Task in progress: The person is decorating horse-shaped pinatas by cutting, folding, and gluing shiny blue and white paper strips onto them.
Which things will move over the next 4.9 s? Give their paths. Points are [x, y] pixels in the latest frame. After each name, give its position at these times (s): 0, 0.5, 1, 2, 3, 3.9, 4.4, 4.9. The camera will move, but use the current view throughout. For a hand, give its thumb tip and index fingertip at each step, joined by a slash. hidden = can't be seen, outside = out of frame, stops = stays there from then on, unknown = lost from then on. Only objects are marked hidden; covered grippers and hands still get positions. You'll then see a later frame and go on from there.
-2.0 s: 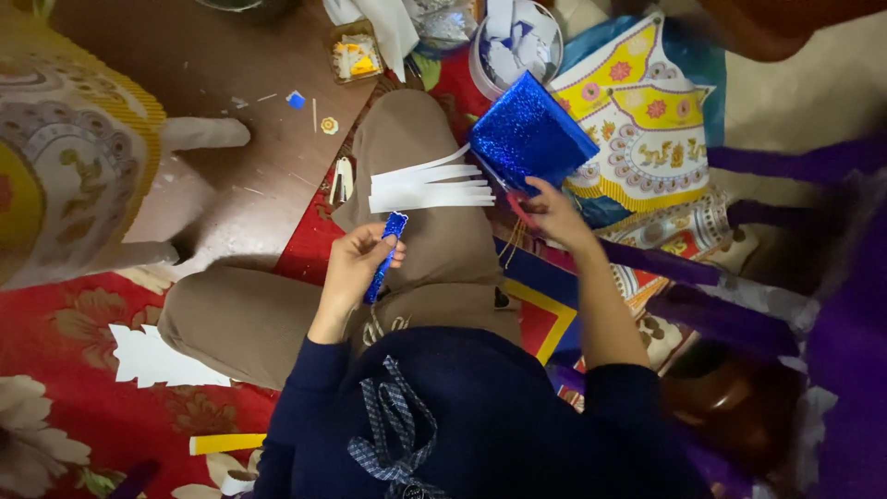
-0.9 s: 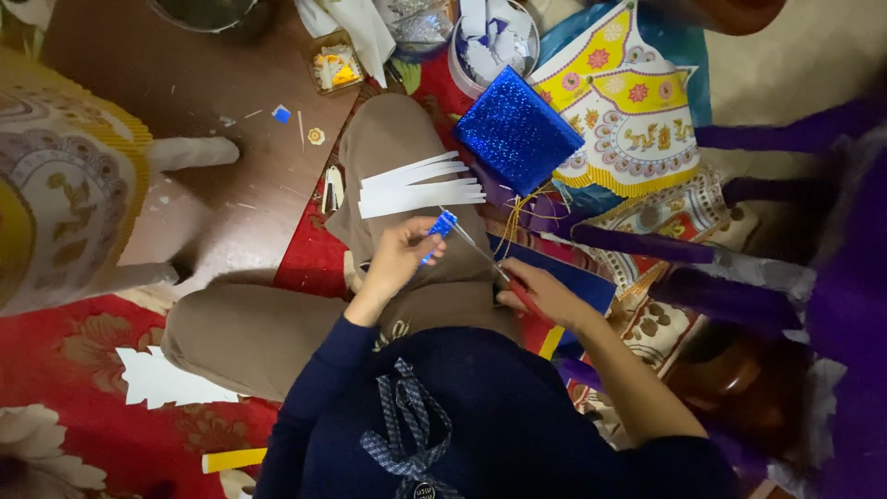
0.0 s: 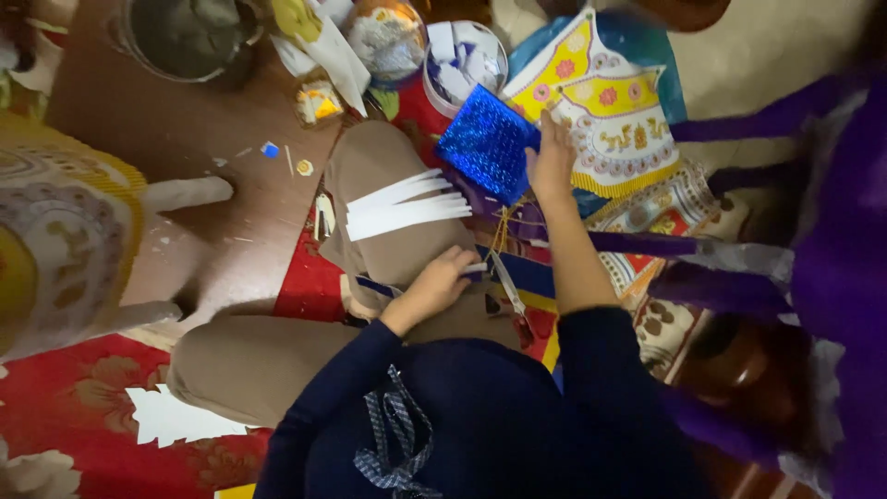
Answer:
narrow blue foil strip: [471, 269] [473, 272] [468, 270] [410, 284] stops
shiny blue foil sheet: [488, 144] [535, 89] [491, 104] [334, 197] [294, 150] [295, 143] [296, 148] [285, 151]
left hand: [469, 281]/[478, 260] [466, 276]/[474, 256] [466, 268]/[474, 251] [359, 208]/[359, 188] [238, 230]/[242, 224] [259, 236]/[249, 214] [247, 230]/[256, 218] [211, 240]/[217, 228]
right hand: [526, 152]/[543, 112] [573, 117]/[579, 116] [530, 119]/[527, 113] [391, 193]/[371, 164] [466, 109]/[458, 96] [459, 100]/[449, 91] [454, 108]/[444, 102] [452, 95]/[450, 83]

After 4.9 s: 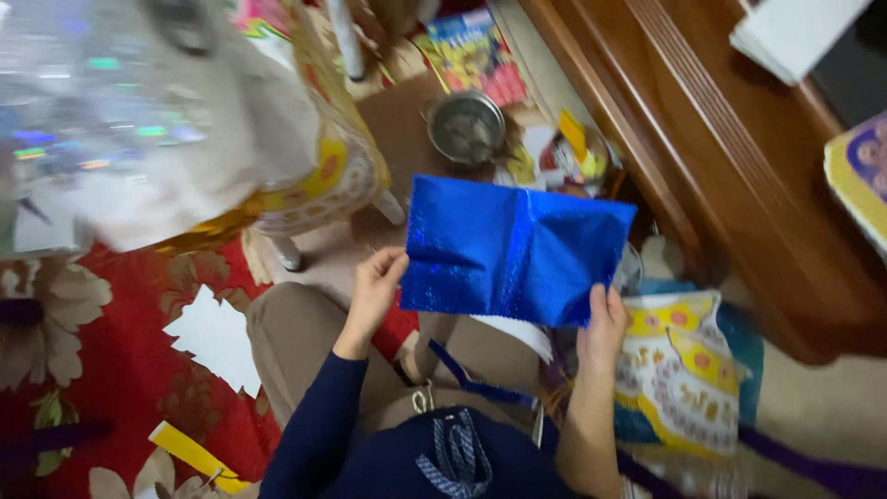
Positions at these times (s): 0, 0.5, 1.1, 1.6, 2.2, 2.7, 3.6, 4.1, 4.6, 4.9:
narrow blue foil strip: [471, 385] [471, 385] [471, 385] [471, 385] [471, 385] [471, 385] [471, 385] [509, 403] [521, 393] [502, 364]
shiny blue foil sheet: [517, 252] [494, 248] [395, 319] [350, 293] [343, 256] [459, 326] [683, 351] [651, 305] stops
left hand: [407, 258]/[416, 254] [350, 249]/[374, 232] [336, 293]/[348, 283] [226, 218]/[215, 199] [202, 136]/[204, 135] [351, 266]/[412, 261] [487, 343]/[493, 330] [484, 393]/[492, 380] [488, 390]/[494, 385] [482, 362]/[485, 360]
right hand: [602, 289]/[603, 281] [575, 262]/[573, 249] [354, 282]/[348, 276] [310, 248]/[309, 244] [319, 217]/[342, 210] [454, 265]/[461, 267] [709, 381]/[728, 369] [670, 324]/[699, 340] [535, 367]/[531, 361] [516, 368]/[517, 354]

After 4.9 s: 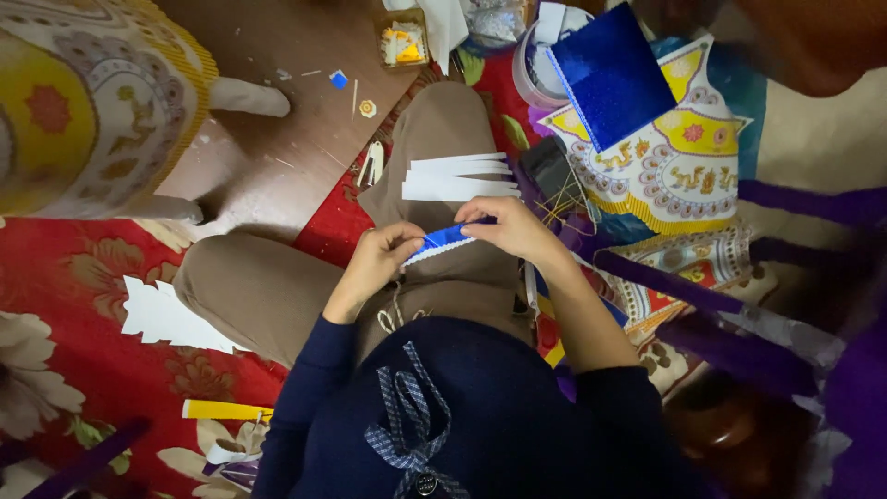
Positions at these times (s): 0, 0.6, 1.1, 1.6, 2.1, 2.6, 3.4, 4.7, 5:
narrow blue foil strip: [443, 238] [367, 218] [311, 184] [301, 182] [177, 204] outside outside [35, 198] [51, 320]
left hand: [420, 245]/[423, 241] [341, 242]/[347, 235] [283, 234]/[271, 214] [293, 227]/[285, 216] outside outside outside outside outside
right hand: [461, 235]/[457, 220] [363, 237]/[356, 222] [345, 160]/[339, 126] [324, 177]/[330, 167] [398, 55]/[391, 37] outside outside outside outside

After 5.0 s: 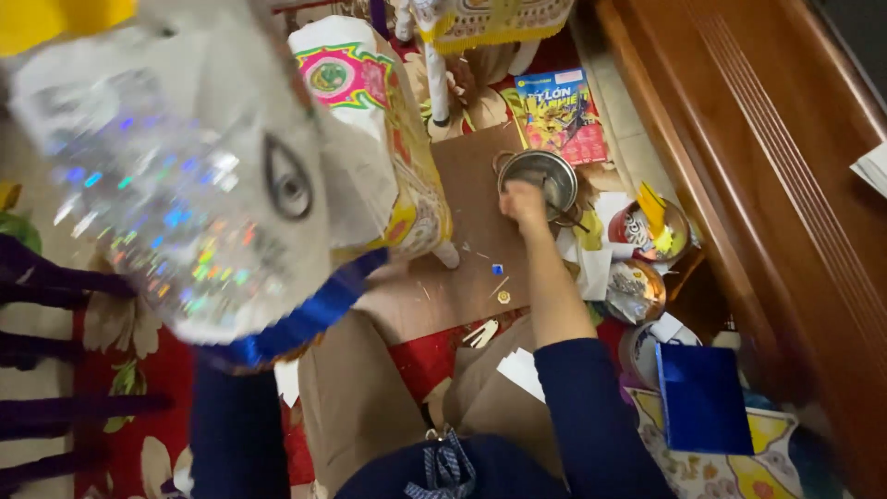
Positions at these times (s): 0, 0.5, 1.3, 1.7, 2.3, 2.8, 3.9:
narrow blue foil strip: [298, 326] [362, 334] [387, 252] [380, 252] [369, 255] [333, 265] [314, 285]
thin dark glue stick: [557, 209] [566, 223] [430, 364] [401, 384] [474, 358] [471, 343] [493, 373]
left hand: [300, 244]/[296, 216] [260, 295]/[248, 266] [329, 317]/[333, 300] [337, 339]/[335, 322] [392, 364]/[391, 354] [449, 322]/[447, 276] [412, 314]/[418, 303]
right hand: [509, 185]/[507, 182] [570, 251]/[570, 235] [479, 381]/[469, 362] [456, 390]/[444, 379] [498, 372]/[493, 358] [487, 366]/[481, 351] [501, 367]/[500, 357]

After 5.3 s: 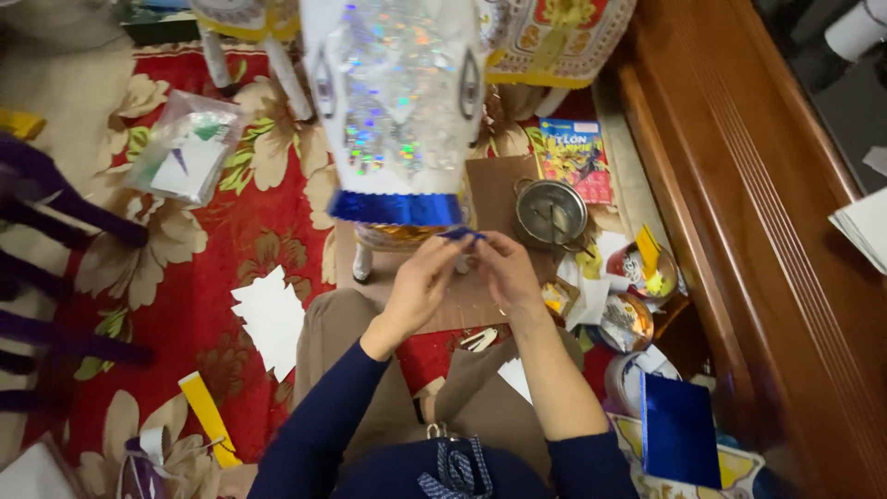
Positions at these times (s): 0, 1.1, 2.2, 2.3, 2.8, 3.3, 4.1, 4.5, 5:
narrow blue foil strip: [398, 208] [461, 197] [409, 174] [405, 173] [394, 188] [399, 181] [418, 181] [408, 164] [430, 231]
left hand: [454, 259]/[475, 238] [367, 104]/[365, 107] [348, 87]/[345, 93] [352, 86]/[354, 87] [348, 93]/[351, 88] [339, 91]/[343, 79] [353, 112]/[368, 84] [339, 103]/[355, 77] [302, 271]/[309, 276]
right hand: [476, 243]/[473, 239] [495, 118]/[490, 114] [467, 88]/[475, 94] [459, 87]/[466, 94] [439, 94]/[437, 92] [440, 80]/[443, 72] [475, 131]/[446, 122] [469, 92]/[464, 87] [574, 311]/[574, 301]

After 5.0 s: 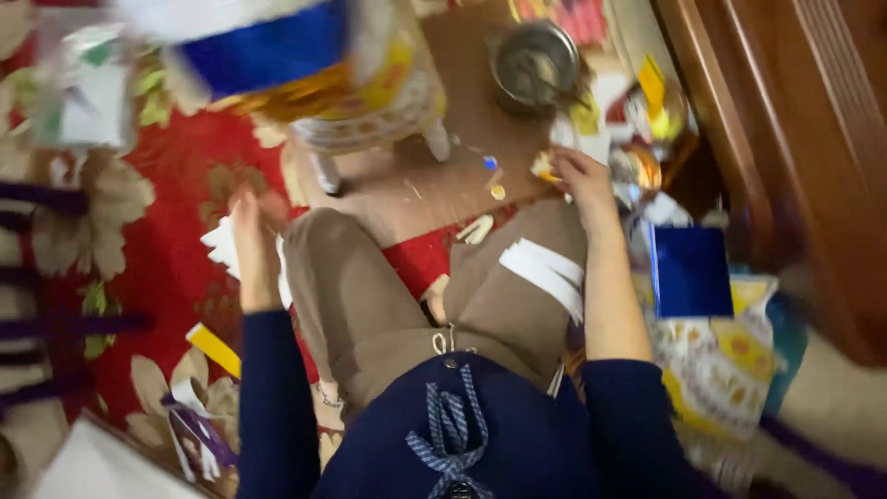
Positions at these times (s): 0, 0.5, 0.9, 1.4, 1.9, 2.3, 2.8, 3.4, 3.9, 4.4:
white paper strip bunch: [549, 259] [549, 259] [550, 263] [593, 243] [562, 151] [498, 86] [496, 77] [570, 126] [441, 191] [476, 169]
white paper strip bunch: [543, 274] [543, 274] [543, 274] [554, 283] [548, 266] [390, 226] [418, 211] [440, 187] [422, 219] [364, 207]
left hand: [243, 194]/[254, 197] [441, 264]/[440, 254] [478, 272]/[480, 254] [526, 265]/[521, 254] [513, 236]/[513, 231] [376, 204]/[375, 194] [417, 204]/[417, 190] [453, 174]/[451, 145] [431, 198]/[435, 167] [382, 179]/[374, 142]
right hand: [560, 162]/[558, 151] [578, 259]/[578, 255] [549, 257]/[555, 253] [595, 246]/[592, 237] [567, 150]/[564, 141] [507, 86]/[501, 87] [498, 76]/[495, 75] [473, 150]/[466, 147] [451, 185]/[439, 185] [484, 117]/[474, 106]

